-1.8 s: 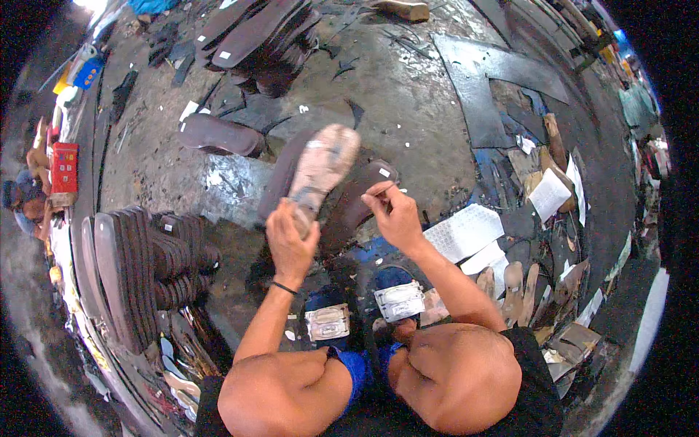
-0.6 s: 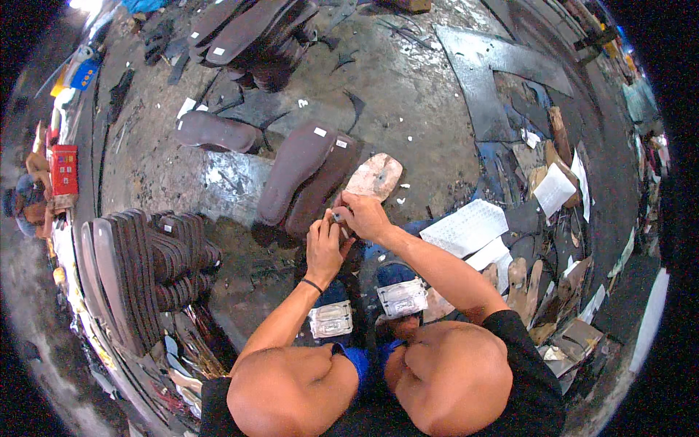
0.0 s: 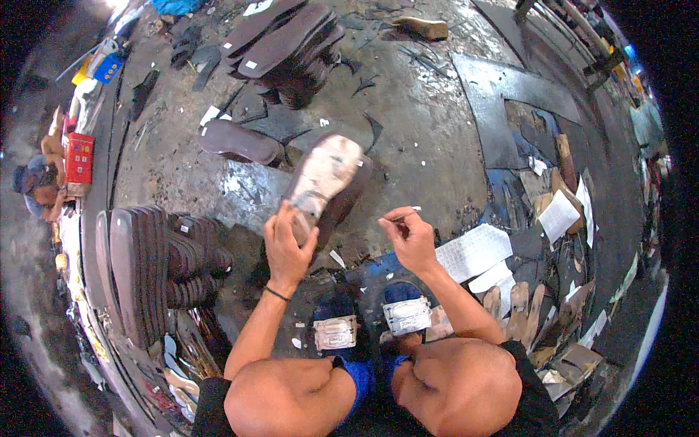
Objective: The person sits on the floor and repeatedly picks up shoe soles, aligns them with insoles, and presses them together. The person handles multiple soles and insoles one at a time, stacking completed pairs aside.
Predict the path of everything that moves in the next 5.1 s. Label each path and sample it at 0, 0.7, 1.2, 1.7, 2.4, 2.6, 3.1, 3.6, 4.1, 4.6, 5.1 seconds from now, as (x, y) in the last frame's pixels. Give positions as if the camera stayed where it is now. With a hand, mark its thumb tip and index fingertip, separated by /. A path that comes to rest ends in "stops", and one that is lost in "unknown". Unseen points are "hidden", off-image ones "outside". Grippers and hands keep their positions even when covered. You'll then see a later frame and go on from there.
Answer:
tan insole template: (324, 184) (408, 238) stops
stack of brown soles: (343, 202) (332, 192) (362, 205) (326, 192) (356, 217) (353, 212) (324, 234) (240, 181) (226, 169) stops
stack of brown soles: (286, 42) (286, 42) (286, 42) (286, 42) (286, 42) (286, 42) (286, 42) (286, 42) (291, 44) (305, 152) (323, 219)
left hand: (324, 238)/(304, 211) (351, 219)/(325, 192) (373, 229)/(333, 196) (324, 217)/(280, 185) (354, 252)/(334, 196) (358, 242)/(328, 198) (333, 259)/(296, 221) (236, 177)/(236, 187) (259, 80)/(265, 93) (270, 169)/(229, 121) (305, 235)/(273, 199)
right hand: (384, 221)/(391, 218) (392, 237)/(398, 234) (389, 239)/(394, 237) (391, 232)/(396, 227) (409, 228)/(408, 223) (408, 224)/(407, 220) (420, 222)/(420, 217) (415, 224)/(415, 220) (437, 227)/(444, 213) (420, 228)/(446, 212) (511, 226)/(521, 224)

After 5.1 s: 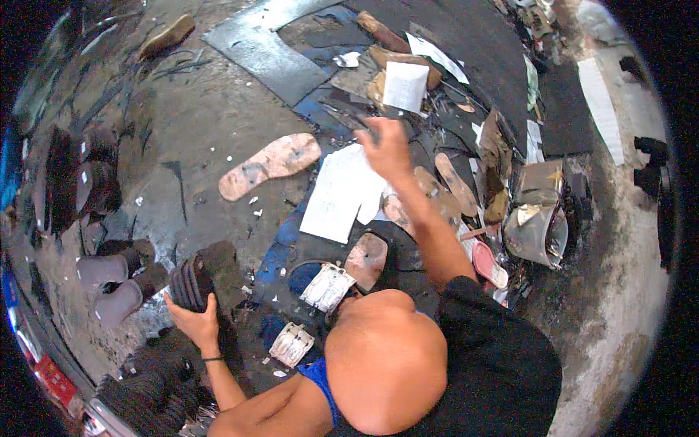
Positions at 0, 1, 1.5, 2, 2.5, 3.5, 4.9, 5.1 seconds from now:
black insole template: hidden (416, 259) (406, 249) (424, 255) (409, 251) (214, 245) (228, 239) (227, 237)
stack of brown soles: (193, 282) (216, 252) (211, 243) (218, 243) (212, 241) (239, 255) (256, 243) (256, 243)
worn tan insole template: (366, 261) (366, 261) (366, 261) (371, 257) (410, 139) stops
left hand: (205, 296)/(159, 294) (211, 276)/(193, 258) (213, 267)/(207, 262) (222, 266)/(207, 257) (223, 267)/(212, 259) (232, 287)/(214, 280) (256, 285)/(236, 274) (249, 283)/(228, 272)
right hand: (358, 136)/(368, 125) (420, 261)/(434, 253) (407, 260)/(425, 254) (385, 241)/(392, 242) (366, 249)/(382, 237) (239, 171)/(240, 177) (228, 263)/(228, 258) (236, 258)/(235, 254)

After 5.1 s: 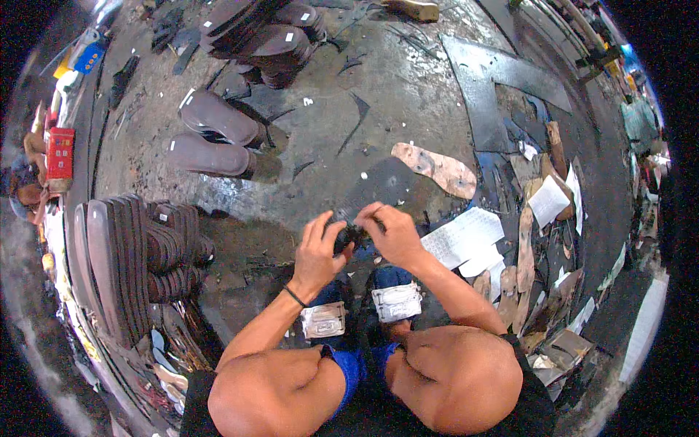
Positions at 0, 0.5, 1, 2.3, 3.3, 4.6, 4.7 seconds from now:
right hand: (364, 217)/(366, 214) (415, 176)/(416, 169) (405, 172)/(409, 168) (407, 180)/(409, 173) (362, 215)/(366, 211) (382, 171)/(388, 168) (377, 174)/(382, 170)

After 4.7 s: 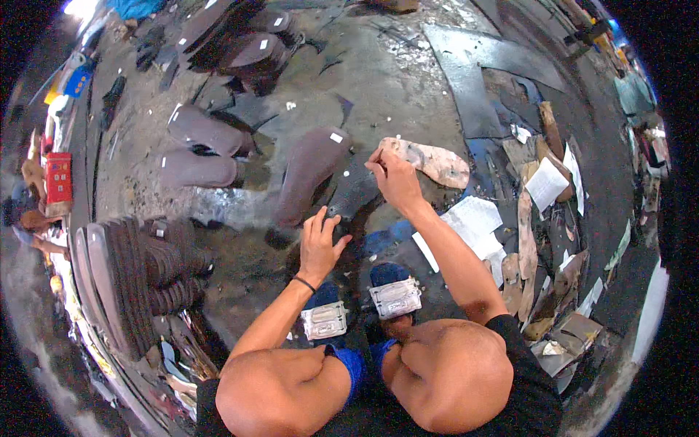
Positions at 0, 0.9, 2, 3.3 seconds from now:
black insole template: (354, 191) (349, 177) (363, 191) hidden
stack of brown soles: (311, 175) (311, 175) (311, 175) (336, 180)
left hand: (348, 236)/(336, 215) (337, 225)/(323, 205) (348, 236)/(340, 218) (341, 204)/(302, 163)
right hand: (366, 165)/(371, 161) (400, 163)/(401, 159) (348, 203)/(352, 200) (390, 206)/(396, 203)

